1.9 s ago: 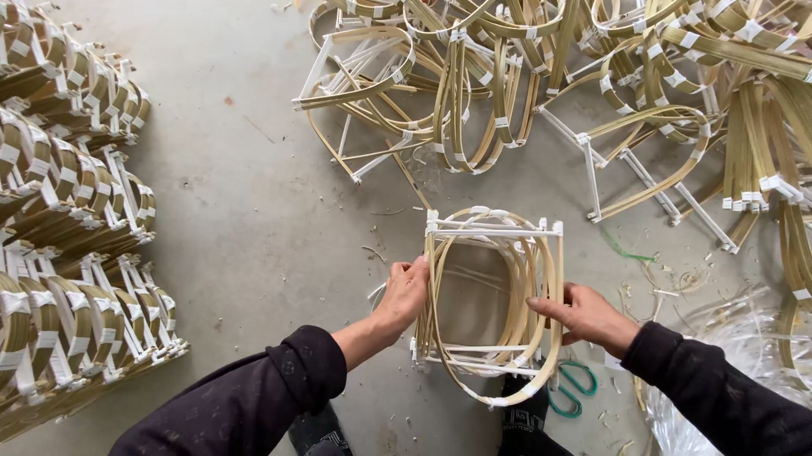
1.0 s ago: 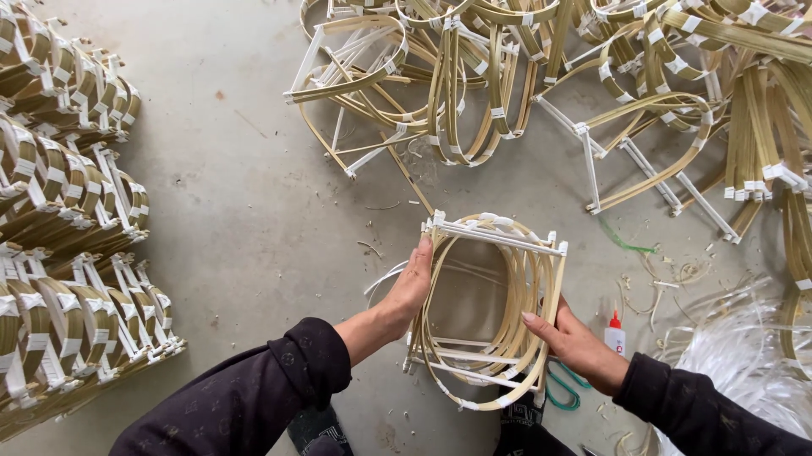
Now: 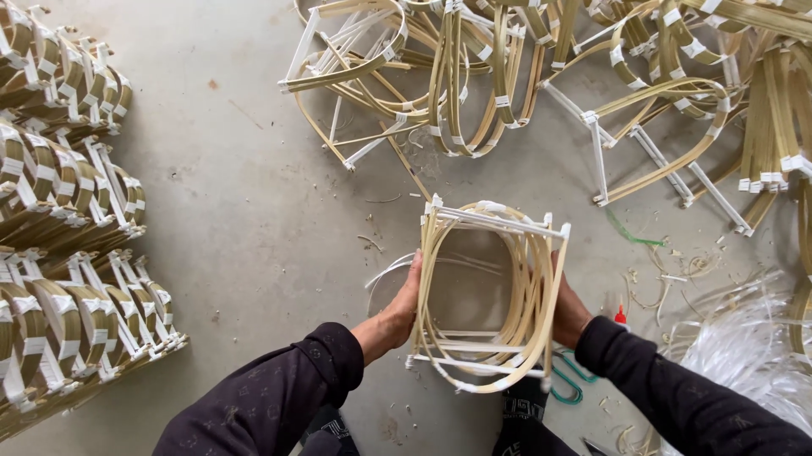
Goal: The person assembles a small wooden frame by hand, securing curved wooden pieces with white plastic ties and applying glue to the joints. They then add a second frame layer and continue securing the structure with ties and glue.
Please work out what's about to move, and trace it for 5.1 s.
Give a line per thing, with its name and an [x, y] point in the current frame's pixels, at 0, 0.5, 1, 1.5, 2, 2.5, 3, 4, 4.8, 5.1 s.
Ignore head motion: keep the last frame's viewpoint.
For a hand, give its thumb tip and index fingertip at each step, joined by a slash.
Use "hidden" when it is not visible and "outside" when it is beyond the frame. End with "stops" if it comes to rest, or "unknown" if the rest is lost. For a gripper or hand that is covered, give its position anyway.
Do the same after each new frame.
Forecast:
stack of curved bamboo frames: [488, 295] [465, 310] stops
white plastic tie: [467, 263] [467, 263] [428, 280] [418, 294] [406, 300] [396, 302] [390, 309] [405, 323] [389, 333] [388, 327]
left hand: [417, 255]/[448, 266] [405, 281]/[405, 269] [372, 290]/[378, 293] [372, 303]/[373, 308] [360, 308]/[362, 313] [352, 307]/[354, 312] [322, 318]/[326, 322] [356, 338]/[371, 339] [382, 342]/[391, 332] [374, 333]/[386, 327]
right hand: [557, 256]/[513, 270] [674, 213]/[651, 204] [475, 303]/[474, 289] [452, 294]/[457, 283] [449, 287]/[448, 286] [446, 308]/[434, 284] [446, 313]/[467, 310] [454, 309]/[446, 311] [401, 333]/[399, 323] [399, 328]/[397, 320]

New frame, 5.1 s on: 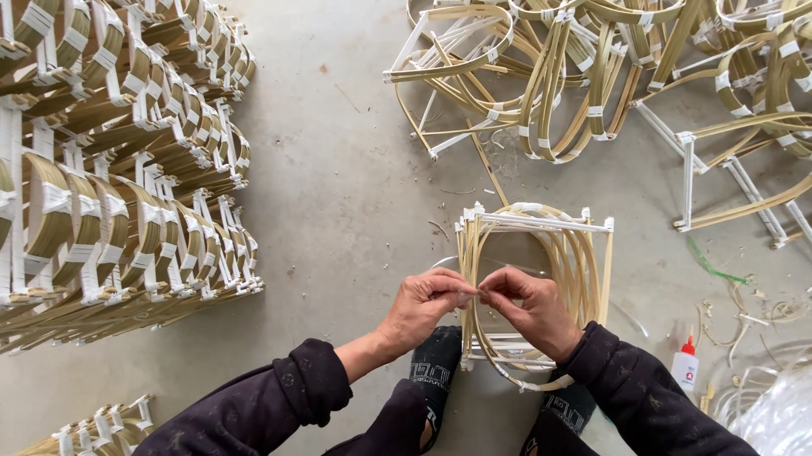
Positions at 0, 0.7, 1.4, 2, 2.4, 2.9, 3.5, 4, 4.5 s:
white plastic tie: [478, 293] [449, 337] hidden [639, 366] [695, 350] [630, 333] [629, 324] [487, 318] [396, 304]
left hand: [463, 296]/[475, 293] [481, 289]/[492, 283] [485, 299]/[500, 271] [492, 294]/[490, 296] [491, 293]/[490, 288] [488, 298]/[485, 292] [490, 301]/[492, 297] [433, 298]/[444, 276] [316, 306]/[316, 306]
right hand: [485, 298]/[482, 291] [496, 312]/[494, 305] [504, 297]/[501, 289] [507, 287]/[510, 275] [510, 288]/[512, 277] [500, 298]/[485, 283] [494, 294]/[492, 293] [515, 273]/[512, 277] [576, 272]/[566, 253]

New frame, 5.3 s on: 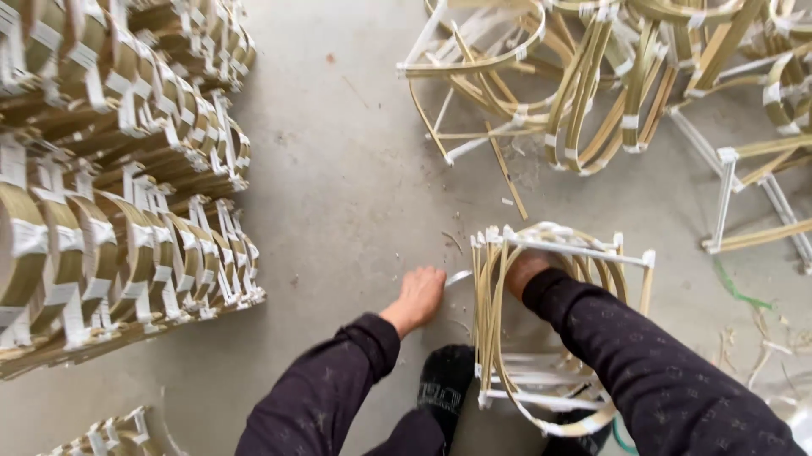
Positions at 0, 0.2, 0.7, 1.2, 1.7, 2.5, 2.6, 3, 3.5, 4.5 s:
white plastic tie: [459, 276] [456, 292] [446, 297] [491, 313] [512, 320] [519, 311] [518, 311] [511, 292] [504, 292] [515, 299]
left hand: [434, 289]/[438, 284] [422, 299]/[426, 295] [395, 303]/[398, 293] [463, 318]/[469, 314] [499, 318]/[511, 314] [508, 332]/[519, 329] [507, 333]/[518, 328] [477, 298]/[481, 305] [479, 282]/[478, 296] [503, 307]/[504, 300]
right hand: [518, 285]/[519, 283] [516, 296]/[519, 297] [513, 305]/[516, 302] [534, 315]/[524, 303] [525, 322]/[517, 309] [516, 315]/[509, 318] [520, 312]/[506, 313] [533, 267]/[527, 274] [533, 260]/[531, 271] [515, 307]/[514, 305]

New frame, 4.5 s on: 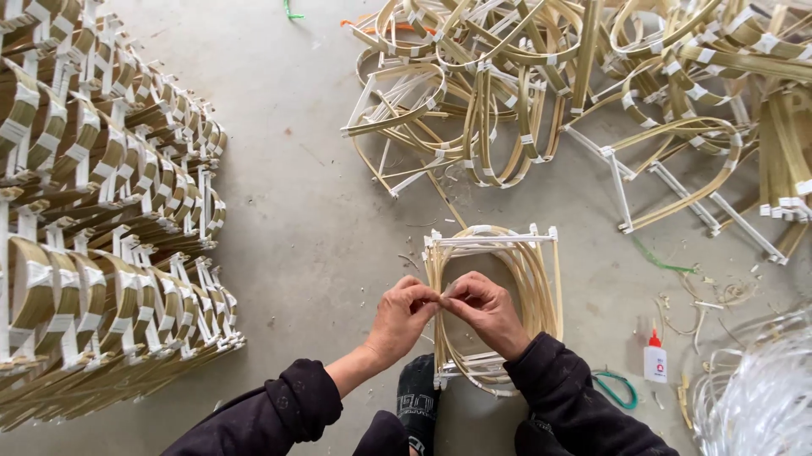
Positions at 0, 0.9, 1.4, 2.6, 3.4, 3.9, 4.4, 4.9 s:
stack of curved bamboo frames: [492, 309] [492, 309] [492, 309] [532, 286] [502, 303] [474, 308] [511, 311] [511, 311]
white plastic tie: [441, 295] [434, 301] [437, 303] [469, 285] stops
white plastic tie: hidden hidden hidden [704, 325] [533, 256] [528, 275] [534, 265] [513, 306]
left hand: [439, 306]/[439, 301] [429, 303]/[427, 301] [434, 306]/[428, 302] [527, 311]/[529, 296] [511, 297]/[516, 305] [469, 339]/[478, 333] [484, 296]/[490, 310] [517, 319]/[516, 321]
right hand: [447, 303]/[446, 302] [441, 307]/[440, 301] [448, 300]/[441, 306] [706, 339]/[710, 342] [526, 300]/[523, 303] [516, 322]/[507, 320] [560, 314]/[549, 313] [590, 323]/[581, 317]

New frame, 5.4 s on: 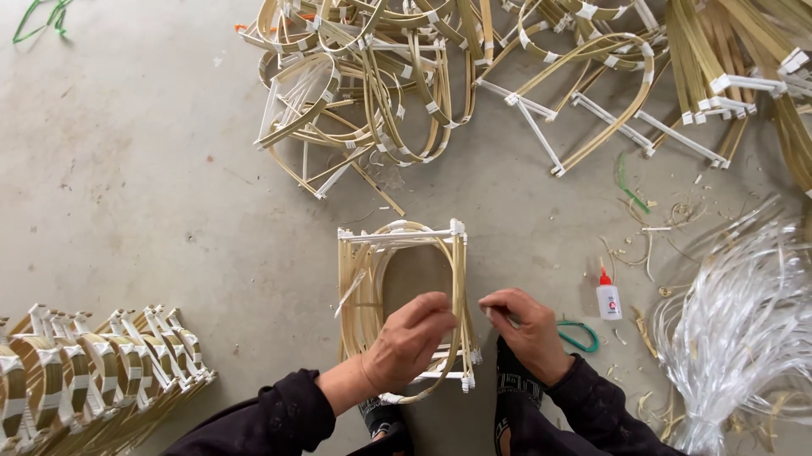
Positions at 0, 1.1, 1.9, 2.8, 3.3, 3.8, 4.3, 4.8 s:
white plastic tie: [472, 317] [494, 311] [486, 288] [486, 252] [491, 263] [476, 280] [509, 293] [521, 293]
left hand: [440, 328]/[452, 321] [480, 308]/[482, 311] [474, 313]/[474, 307] [437, 300]/[440, 294] [485, 284]/[489, 289] [468, 291]/[469, 303] [503, 299]/[500, 298] [496, 320]/[493, 305]
right hand: [490, 311]/[485, 301] [510, 304]/[505, 290] [490, 292]/[483, 300] [495, 248]/[494, 258] [498, 252]/[490, 260] [481, 254]/[484, 261] [519, 299]/[509, 288] [508, 305]/[503, 305]

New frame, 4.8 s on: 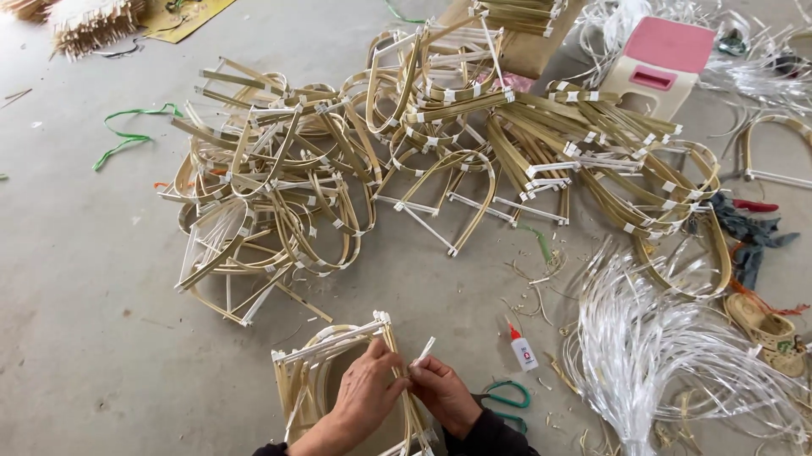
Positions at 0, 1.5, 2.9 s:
white plastic tie: [422, 353] [394, 370] [397, 372]
left hand: [404, 381]/[400, 369] [387, 369]/[389, 366] [394, 377]/[389, 372]
right hand: [418, 368]/[414, 369] [403, 369]/[397, 375] [406, 368]/[396, 375]

